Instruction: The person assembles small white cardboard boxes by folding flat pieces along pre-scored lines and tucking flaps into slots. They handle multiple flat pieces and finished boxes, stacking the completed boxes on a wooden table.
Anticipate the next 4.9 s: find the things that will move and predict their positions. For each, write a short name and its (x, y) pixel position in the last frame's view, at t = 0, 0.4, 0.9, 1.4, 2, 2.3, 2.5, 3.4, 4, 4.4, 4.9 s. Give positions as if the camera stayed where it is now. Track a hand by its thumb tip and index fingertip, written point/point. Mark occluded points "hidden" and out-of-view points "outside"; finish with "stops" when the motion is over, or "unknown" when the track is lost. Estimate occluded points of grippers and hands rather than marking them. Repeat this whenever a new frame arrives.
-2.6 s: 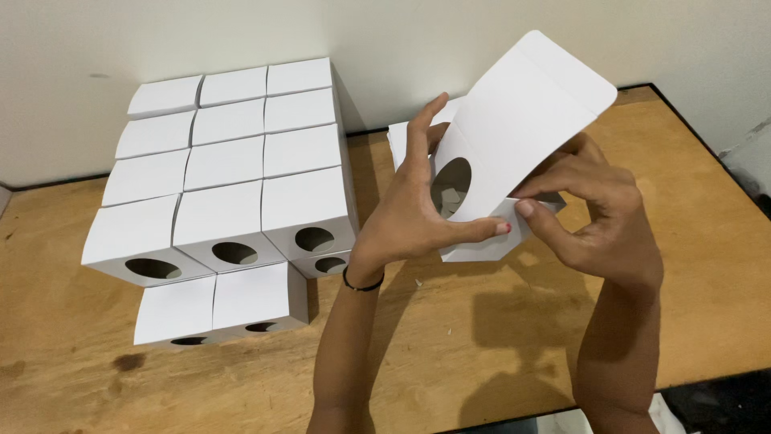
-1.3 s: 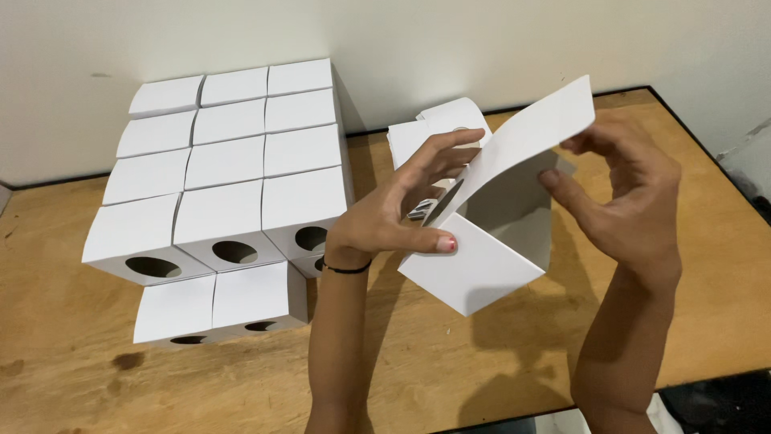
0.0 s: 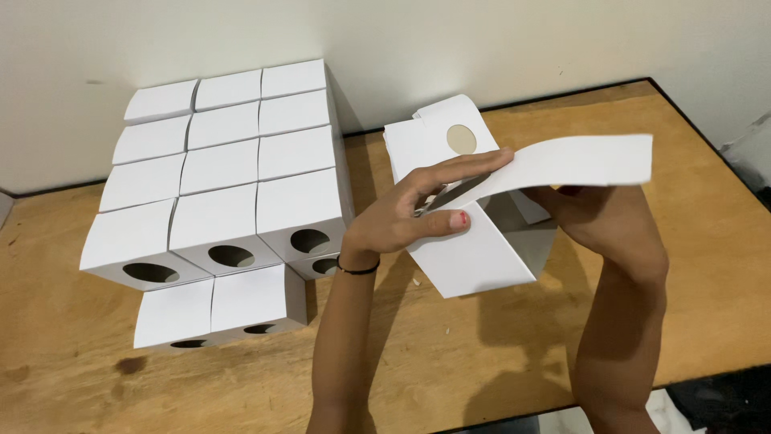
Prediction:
white cardboard box with oval window: (484, 229) (482, 232) (478, 233) (468, 221) (460, 218) (452, 215) (448, 214) (445, 213) (482, 241) (479, 243) (474, 233)
left hand: (473, 219)/(507, 160) (469, 223)/(507, 169) (461, 232)/(501, 170) (453, 221)/(481, 155) (452, 231)/(467, 147) (449, 230)/(460, 147) (443, 228)/(457, 146) (423, 216)/(450, 144) (466, 245)/(505, 176) (455, 236)/(501, 176) (444, 222)/(495, 165)
right hand: (533, 181)/(535, 181) (539, 182)/(533, 174) (528, 179)/(529, 178) (527, 173)/(522, 158) (523, 190)/(528, 171) (514, 192)/(519, 184) (516, 197)/(515, 188) (537, 172)/(544, 178) (562, 158)/(560, 146) (554, 166)/(559, 150) (541, 175)/(549, 142)

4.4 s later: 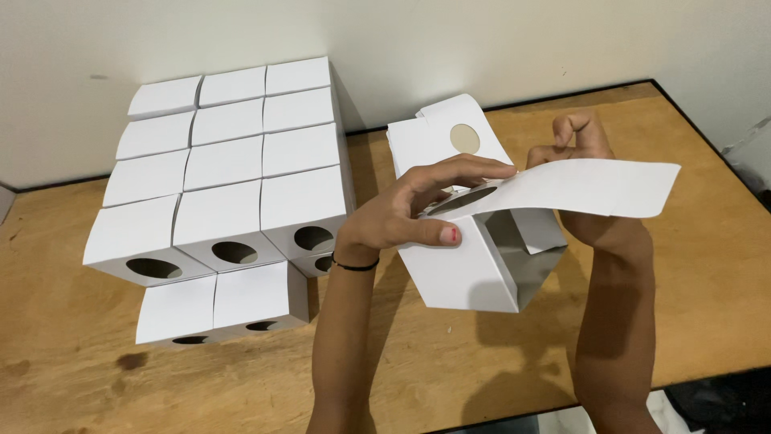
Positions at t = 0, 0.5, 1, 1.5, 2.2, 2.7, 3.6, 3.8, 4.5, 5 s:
white cardboard box with oval window: (484, 241) (480, 231) (496, 197) (490, 195) (492, 188) (494, 168) (515, 176) (517, 176) (512, 179) (518, 181)
left hand: (462, 233)/(508, 175) (452, 219)/(502, 163) (439, 145)/(474, 131) (442, 218)/(460, 128) (446, 176)/(464, 130) (449, 164)/(462, 123) (499, 201)/(501, 179) (510, 203)/(505, 191) (498, 192)/(512, 189) (497, 185)/(515, 185)
right hand: (561, 165)/(565, 149) (547, 174)/(555, 142) (546, 232)/(541, 127) (534, 236)/(548, 147) (519, 224)/(542, 161) (579, 297)/(568, 145) (523, 205)/(543, 185) (525, 201)/(544, 194) (519, 190)/(525, 191) (525, 186)/(532, 185)

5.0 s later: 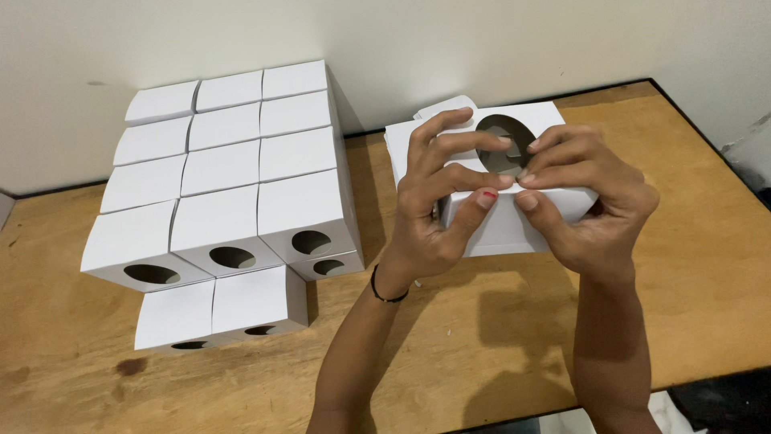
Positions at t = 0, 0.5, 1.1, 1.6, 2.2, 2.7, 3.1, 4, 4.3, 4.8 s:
white cardboard box with oval window: (511, 183) (510, 182) (505, 183) (494, 181) (488, 179) (482, 179) (484, 173) (479, 183) (501, 174) (515, 167)
left hand: (490, 188)/(507, 187) (486, 186)/(508, 180) (510, 186)/(505, 178) (485, 175)/(485, 178) (493, 180)/(492, 175) (483, 179)/(482, 174) (455, 157)/(453, 158) (447, 215)/(422, 95) (477, 213)/(468, 110) (475, 203)/(494, 138)
right hand: (518, 188)/(526, 187) (515, 184)/(524, 183) (518, 174)/(526, 175) (545, 168)/(534, 164) (515, 177)/(513, 169) (537, 173)/(521, 167) (572, 169)/(523, 105) (491, 214)/(492, 171) (518, 209)/(514, 160) (528, 218)/(525, 152)

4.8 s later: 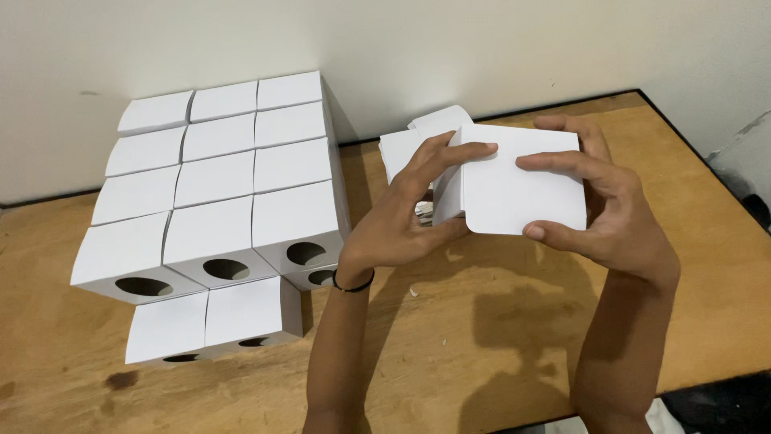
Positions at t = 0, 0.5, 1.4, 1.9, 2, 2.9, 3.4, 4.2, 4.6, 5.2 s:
white cardboard box with oval window: (511, 181) (511, 195) (499, 204) (505, 203) (504, 203) (486, 199) (486, 199) (500, 199) (498, 204) (492, 206)
left hand: (472, 217)/(490, 153) (481, 195)/(487, 137) (479, 175)/(485, 152) (489, 175)/(499, 170) (486, 174)/(494, 175) (445, 156)/(470, 165) (434, 152)/(472, 164) (496, 196)/(463, 125) (502, 213)/(477, 132) (499, 212)/(476, 134)
right hand: (525, 231)/(521, 166) (522, 198)/(518, 167) (509, 170)/(505, 164) (498, 174)/(506, 174) (508, 172)/(508, 174) (535, 168)/(535, 175) (545, 163)/(540, 174) (521, 199)/(528, 153) (521, 191)/(518, 159) (520, 210)/(498, 189)

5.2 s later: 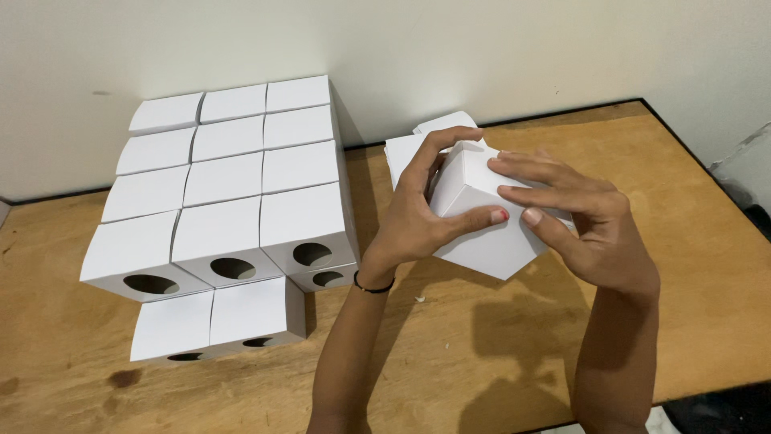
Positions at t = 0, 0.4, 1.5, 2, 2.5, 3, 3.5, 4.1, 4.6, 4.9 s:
white cardboard box with oval window: (496, 209) (491, 191) (474, 221) (391, 257) (325, 292) (327, 296) (328, 295) (318, 313) (324, 304) (325, 301)
left hand: (504, 214)/(481, 138) (464, 176)/(454, 141) (411, 267)/(426, 142) (317, 281)/(320, 240) (298, 333)/(288, 298) (301, 326)/(293, 300) (306, 323)/(297, 299) (72, 358)/(104, 321) (84, 360)/(136, 315) (91, 350)/(144, 314)
right hand: (524, 213)/(502, 192) (532, 214)/(543, 123) (572, 203)/(536, 129) (426, 276)/(421, 236) (351, 316)/(343, 289) (343, 324)/(339, 301) (346, 326)/(346, 301) (318, 376)/(356, 273) (331, 332)/(354, 277) (338, 327)/(357, 277)

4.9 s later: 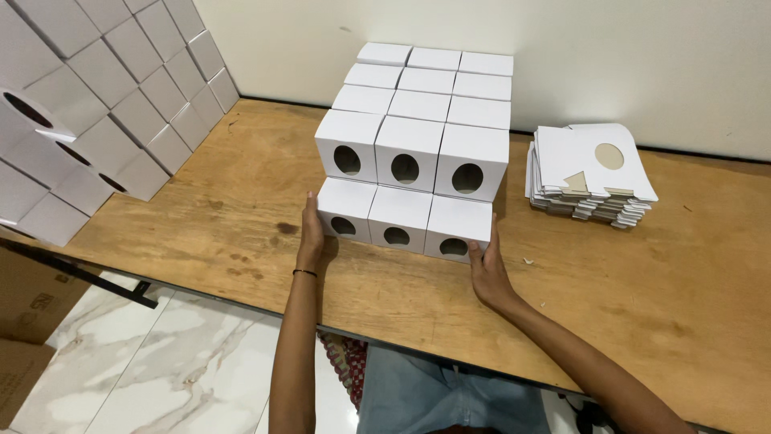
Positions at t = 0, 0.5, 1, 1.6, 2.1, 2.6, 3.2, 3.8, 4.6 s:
flat white cardboard box blank: (592, 160) (592, 160) (592, 160) (592, 160) (592, 160) (592, 160) (619, 149) (597, 145) (596, 140)
left hand: (310, 185)/(333, 184) (308, 187)/(332, 183) (304, 193)/(331, 189) (302, 193)/(323, 183) (292, 202)/(307, 184) (384, 223)/(377, 209) (599, 183)/(595, 165) (584, 168)/(555, 147) (577, 174)/(552, 148)
right hand: (474, 240)/(495, 215) (472, 242)/(493, 215) (472, 242)/(492, 216) (472, 241)/(492, 214) (477, 245)/(502, 215) (479, 250)/(480, 236) (641, 188)/(645, 180) (636, 186)/(650, 194) (646, 182)/(652, 187)

